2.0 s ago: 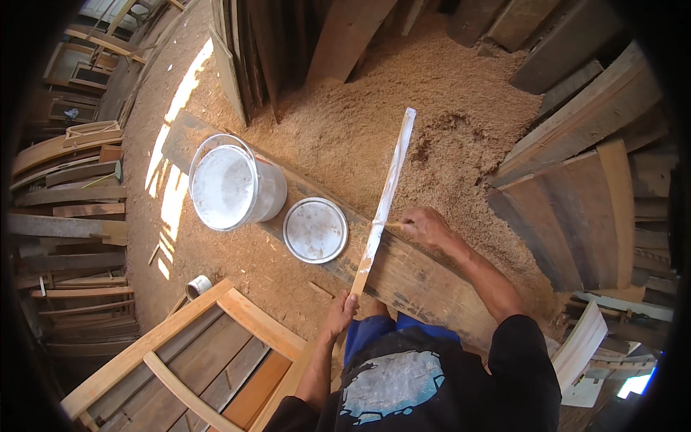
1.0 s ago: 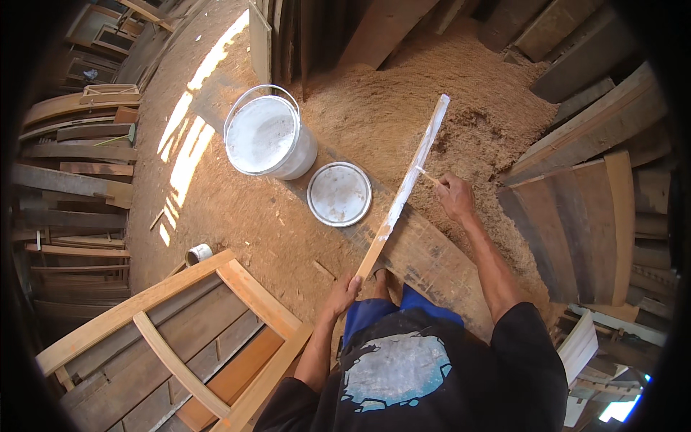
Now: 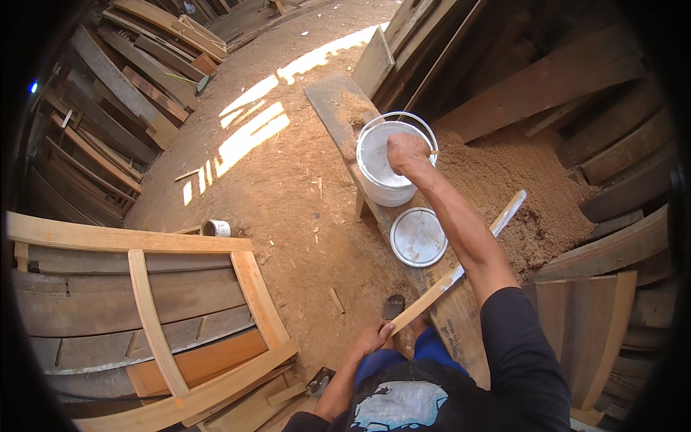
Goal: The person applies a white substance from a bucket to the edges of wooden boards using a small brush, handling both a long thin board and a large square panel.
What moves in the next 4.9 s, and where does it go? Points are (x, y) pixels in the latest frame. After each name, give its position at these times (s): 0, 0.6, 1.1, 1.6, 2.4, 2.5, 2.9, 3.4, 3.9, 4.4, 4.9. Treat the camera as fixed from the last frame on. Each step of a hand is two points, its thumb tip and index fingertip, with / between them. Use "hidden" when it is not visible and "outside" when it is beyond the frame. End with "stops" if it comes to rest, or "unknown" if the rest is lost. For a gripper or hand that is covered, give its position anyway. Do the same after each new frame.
small brush: (416, 192) (384, 155) (463, 192) (464, 294) (451, 298) (461, 287) (462, 279) (460, 291) (457, 280) (440, 315) (438, 324)
left hand: (393, 325)/(388, 331) (397, 325)/(393, 325) (395, 315)/(401, 328) (396, 318)/(406, 325) (397, 319)/(409, 325) (399, 319)/(410, 324) (399, 319)/(409, 324) (400, 319)/(406, 327) (399, 319)/(409, 324) (408, 316)/(416, 325) (414, 314)/(422, 321)
right hand: (399, 153)/(396, 153) (395, 154)/(391, 153) (479, 208)/(474, 202) (473, 304)/(471, 299) (460, 308)/(459, 302) (466, 297)/(466, 291) (467, 291)/(467, 285) (464, 297)/(464, 294) (463, 290)/(462, 286) (448, 325)/(446, 320) (449, 333)/(447, 328)

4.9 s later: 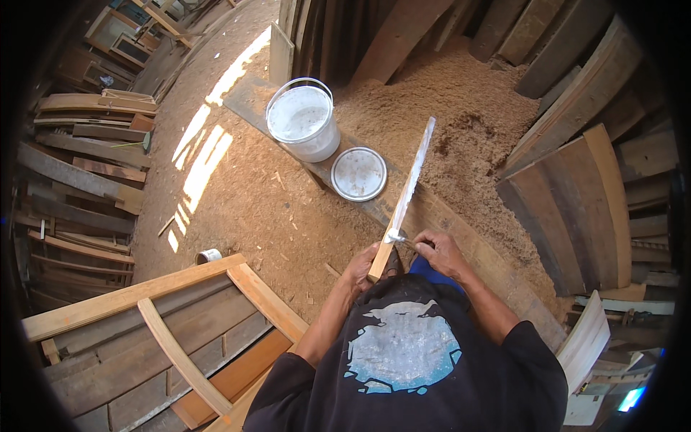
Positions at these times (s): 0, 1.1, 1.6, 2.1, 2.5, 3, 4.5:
small brush: (406, 242) (400, 269) (408, 256) (406, 248) (412, 246) (418, 219) (402, 236)
right hand: (421, 247)/(418, 244) (418, 274)/(414, 269) (422, 265)/(421, 263) (421, 255)/(420, 252) (424, 253)/(423, 250) (428, 228)/(428, 227) (416, 238)/(414, 238)

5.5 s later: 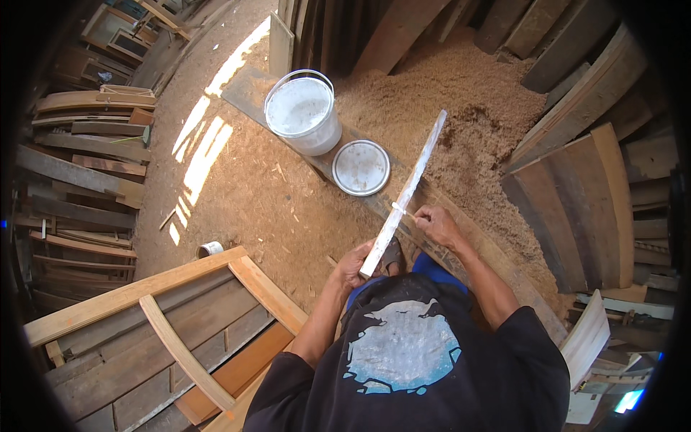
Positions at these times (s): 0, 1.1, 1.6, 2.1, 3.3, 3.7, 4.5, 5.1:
small brush: (405, 212) (396, 245) (390, 258) (397, 252) (419, 193) (406, 228) (402, 238) (384, 271)
left hand: (373, 241)/(385, 240) (373, 241)/(388, 243) (374, 241)/(389, 242) (375, 241)/(388, 242) (359, 254)/(373, 253) (362, 253)/(375, 251) (364, 248)/(379, 245) (369, 246)/(384, 244)
right hand: (419, 221)/(418, 220) (410, 253)/(409, 250) (405, 265)/(403, 263) (410, 260)/(407, 259) (430, 202)/(428, 200) (418, 235)/(416, 235) (415, 244)/(412, 241) (398, 273)/(395, 271)

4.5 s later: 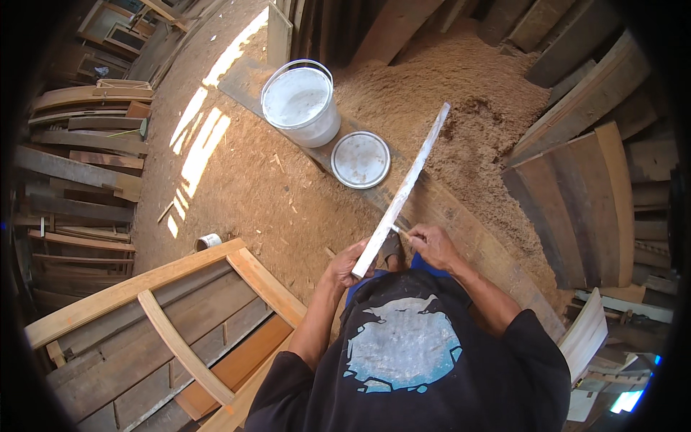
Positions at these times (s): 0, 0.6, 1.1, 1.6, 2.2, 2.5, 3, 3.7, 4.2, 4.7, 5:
small brush: (402, 232) (383, 266) (385, 252) (424, 185) (423, 178) (450, 135) (452, 129) (459, 115) (446, 149) (421, 186) (449, 158)
left hand: (363, 242)/(378, 239) (368, 240)/(383, 238) (368, 242)/(385, 239) (356, 251)/(370, 250) (347, 257)/(360, 257) (344, 262)/(357, 265) (342, 264)/(356, 267) (342, 264)/(351, 265) (338, 264)/(348, 265) (347, 256)/(360, 256) (348, 256)/(362, 256)
right hand: (414, 238)/(411, 235) (397, 268)/(394, 266) (400, 259)/(397, 258) (429, 196)/(428, 197) (431, 186)/(428, 187) (454, 147)/(453, 148) (458, 140)/(457, 143) (472, 121)/(466, 122) (461, 146)/(458, 148) (438, 182)/(434, 183) (452, 159)/(450, 155)

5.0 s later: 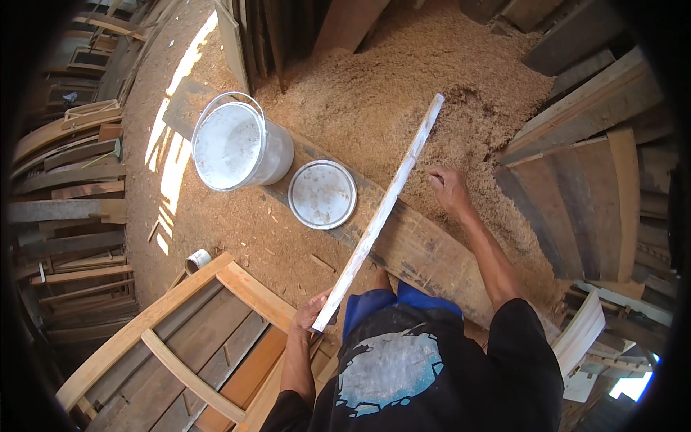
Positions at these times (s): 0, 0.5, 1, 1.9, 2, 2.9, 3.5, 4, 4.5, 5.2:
long thin wooden board: (384, 211) (385, 208) (382, 218) (376, 239) (376, 240) (371, 245) (369, 244) (366, 249) (372, 233) (379, 222)
small brush: (430, 175) (410, 183) (401, 214) (407, 210) (398, 222) (341, 340) (364, 285) (403, 205) (417, 179) (390, 222)
left hand: (323, 297)/(339, 290) (323, 296)/(339, 291) (328, 295)/(344, 288) (334, 291)/(351, 281) (334, 291)/(352, 281) (335, 288)/(354, 276) (334, 285)/(351, 275) (321, 299)/(337, 292) (320, 305)/(338, 298) (326, 305)/(342, 298)
right hand: (433, 177)/(432, 171) (427, 184)/(424, 182) (413, 226)/(410, 220) (412, 226)/(411, 219) (409, 236)/(407, 229) (360, 340)/(356, 335) (378, 297)/(376, 290) (412, 215)/(413, 209) (425, 186)/(426, 189) (407, 218)/(410, 221)

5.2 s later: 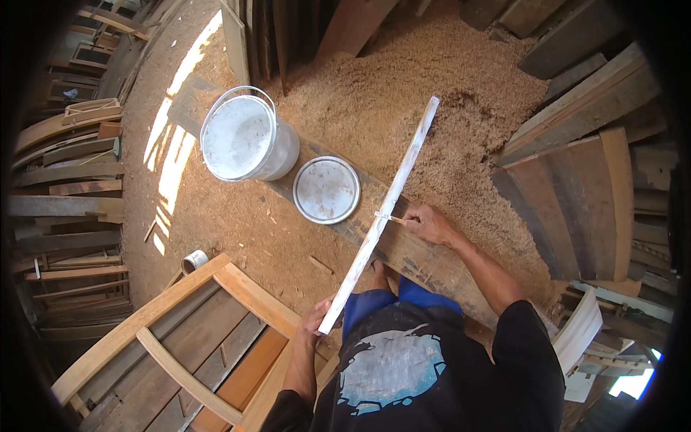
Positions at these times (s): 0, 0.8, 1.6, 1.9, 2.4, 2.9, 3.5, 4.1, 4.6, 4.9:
small brush: (392, 218) (383, 253) (418, 193) (373, 270) (420, 159) (400, 191) (443, 223) (482, 215) (533, 288) (535, 347)
white plastic bucket: (246, 137) (246, 137) (246, 137) (246, 137) (246, 137) (246, 137) (249, 135) (254, 144) (470, 259) (493, 292)
left hand: (328, 301)/(343, 296) (327, 292)/(341, 289) (330, 291)/(342, 290) (329, 292)/(341, 291) (325, 280)/(334, 277) (221, 158)/(225, 156) (226, 158)/(230, 153) (222, 173)/(225, 146) (414, 245)/(430, 220) (458, 284)/(468, 262)
right hand: (409, 215)/(411, 218) (395, 251)/(395, 251) (422, 207)/(422, 210) (384, 271)/(386, 271) (432, 178)/(431, 174) (416, 209)/(413, 204) (453, 245)/(452, 237) (488, 239)/(486, 232) (526, 306)/(525, 300) (527, 357)/(527, 354)

